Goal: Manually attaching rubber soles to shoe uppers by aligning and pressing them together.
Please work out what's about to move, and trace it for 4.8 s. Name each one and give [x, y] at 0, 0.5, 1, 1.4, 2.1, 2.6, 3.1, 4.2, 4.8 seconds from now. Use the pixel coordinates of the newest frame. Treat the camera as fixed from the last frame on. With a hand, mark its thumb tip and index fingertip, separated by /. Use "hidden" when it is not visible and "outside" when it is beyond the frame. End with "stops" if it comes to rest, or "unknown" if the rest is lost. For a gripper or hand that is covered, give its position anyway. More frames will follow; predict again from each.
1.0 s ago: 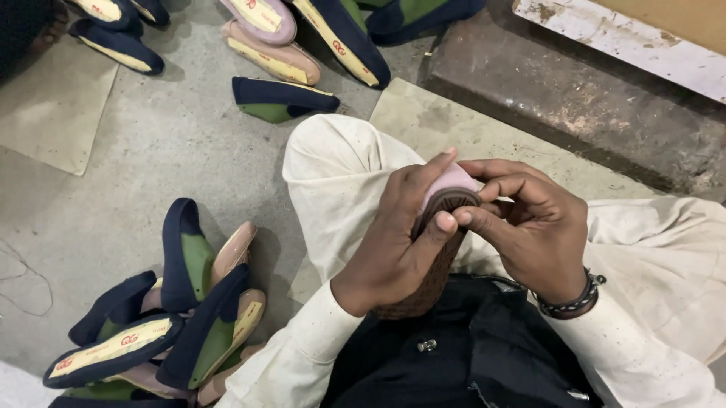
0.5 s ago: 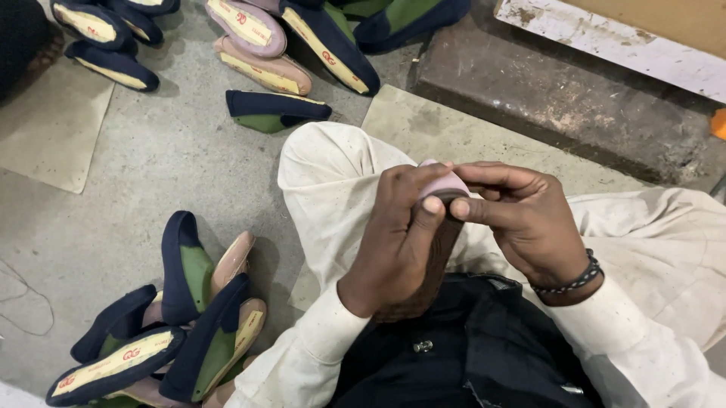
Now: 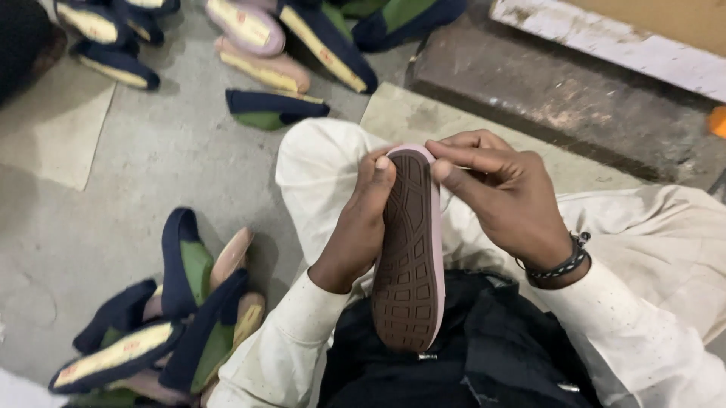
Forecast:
pink shoe with brown rubber sole: [410, 247] [393, 247] [375, 217] [382, 220] [382, 220] [408, 216] [419, 216] [443, 235] [462, 236]
left hand: [384, 158]/[406, 151] [407, 243]/[386, 195] [386, 230]/[379, 191] [425, 254]/[383, 196] [423, 252]/[363, 195] [428, 287]/[386, 178] [399, 184]/[371, 133] [447, 206]/[428, 166] [446, 165]/[465, 167]
right hand: [437, 171]/[429, 142] [401, 212]/[397, 164] [415, 217]/[393, 187] [423, 275]/[423, 221] [348, 172]/[372, 149] [424, 168]/[408, 120] [466, 264]/[472, 228] [435, 218]/[461, 191] [443, 198]/[456, 177]

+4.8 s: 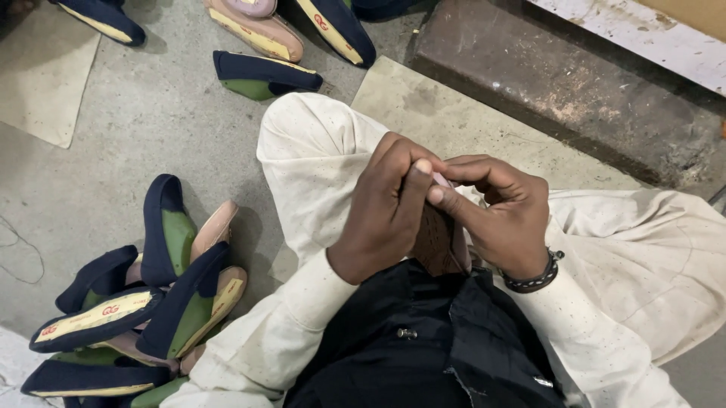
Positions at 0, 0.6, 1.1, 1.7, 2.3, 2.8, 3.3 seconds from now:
pink shoe with brown rubber sole: [437, 232] [449, 234] [459, 191] [455, 168] [460, 200] [492, 218] [484, 226]
left hand: [424, 157]/[446, 159] [430, 124]/[433, 173] [423, 144]/[437, 173] [424, 116]/[419, 115] [420, 149]/[455, 143] [493, 181]/[496, 175] [519, 175]/[513, 157]
right hand: [423, 190]/[439, 169] [460, 111]/[477, 165] [508, 141]/[470, 147] [446, 246]/[485, 166] [451, 230]/[522, 137] [509, 169]/[526, 131] [532, 160]/[509, 140]

